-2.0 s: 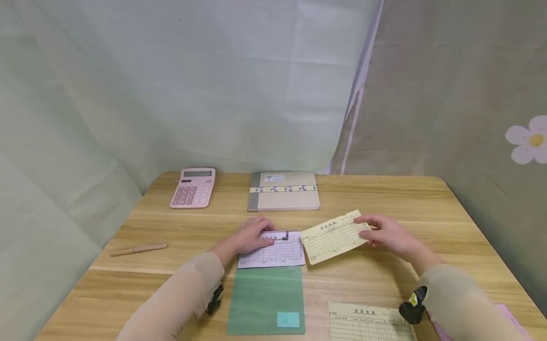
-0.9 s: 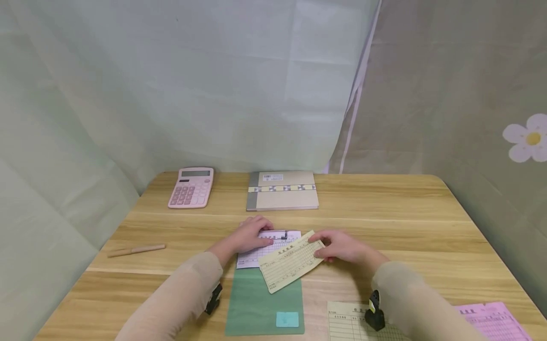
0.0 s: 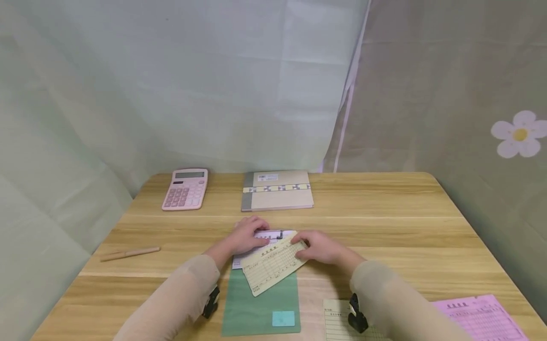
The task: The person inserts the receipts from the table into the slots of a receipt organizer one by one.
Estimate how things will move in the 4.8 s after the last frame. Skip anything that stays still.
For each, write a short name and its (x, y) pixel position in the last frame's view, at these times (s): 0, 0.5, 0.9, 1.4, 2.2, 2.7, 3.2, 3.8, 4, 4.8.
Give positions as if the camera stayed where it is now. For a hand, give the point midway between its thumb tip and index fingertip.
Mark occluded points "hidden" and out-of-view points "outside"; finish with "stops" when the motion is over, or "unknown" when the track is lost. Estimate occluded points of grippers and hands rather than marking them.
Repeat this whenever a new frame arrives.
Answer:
yellow receipt: (273, 264) (271, 266) (269, 264) (265, 258) (264, 251) (265, 248) stops
yellow receipt: (342, 322) (342, 322) (342, 322) (342, 322) (342, 322) (342, 322) (342, 322) (342, 322) (342, 322) (369, 317)
right hand: (283, 250) (278, 252) (278, 252) (274, 249) (273, 246) (273, 245) (284, 245) (316, 256) (324, 262) (358, 299)

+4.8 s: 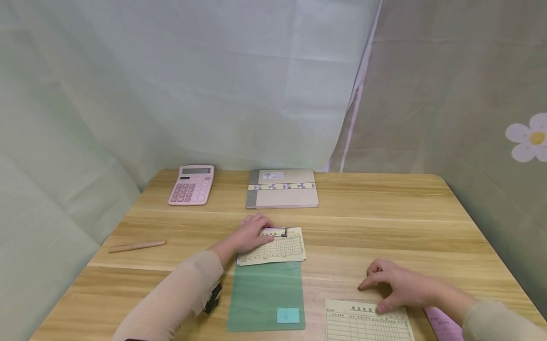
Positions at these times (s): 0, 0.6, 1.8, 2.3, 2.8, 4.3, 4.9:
yellow receipt: (368, 322) (365, 315) (362, 295) (362, 295) (361, 292) (325, 258) (283, 261)
right hand: (360, 301) (364, 298) (372, 287) (372, 289) (371, 285) (336, 247) (293, 252)

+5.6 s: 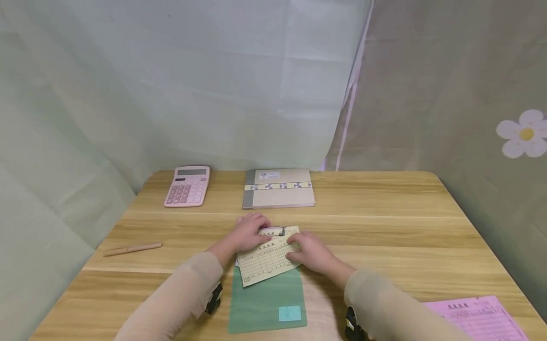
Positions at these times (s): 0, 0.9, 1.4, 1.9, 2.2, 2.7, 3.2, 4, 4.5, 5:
yellow receipt: (270, 260) (266, 247) stops
pink receipt: (477, 319) (477, 319) (477, 319) (477, 319) (477, 319) (477, 319) (477, 319) (460, 316) (434, 297) (436, 293)
right hand: (278, 250) (275, 241) (275, 240) (298, 239) (322, 239) (364, 247) (403, 272) (444, 291) (423, 271) (453, 290)

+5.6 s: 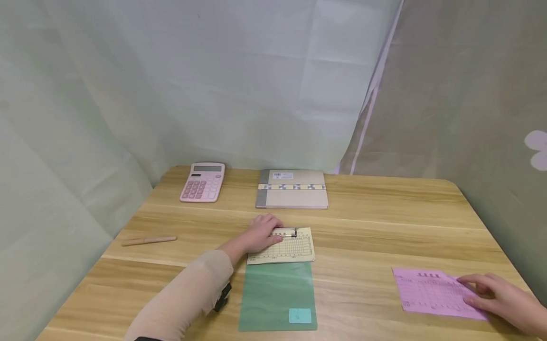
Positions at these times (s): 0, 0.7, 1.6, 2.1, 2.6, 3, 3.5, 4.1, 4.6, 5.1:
pink receipt: (438, 293) (418, 284) (397, 269) (368, 246) (321, 254) (301, 259) (281, 262) (280, 262) (279, 257) (280, 250)
right hand: (455, 293) (434, 277) (406, 261) (381, 237) (331, 243) (311, 246) (291, 250) (290, 252) (289, 250) (288, 246)

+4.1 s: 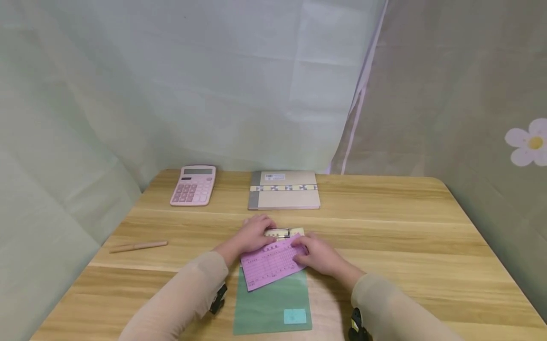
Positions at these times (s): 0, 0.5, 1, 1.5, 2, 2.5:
pink receipt: (273, 263) (272, 259) (272, 252) (272, 249) (275, 249) (289, 250)
green clipboard organizer: (273, 289) (274, 285) (276, 283) (277, 283) (277, 282) (292, 284)
right hand: (283, 253) (282, 251) (281, 247) (281, 244) (284, 246) (300, 249)

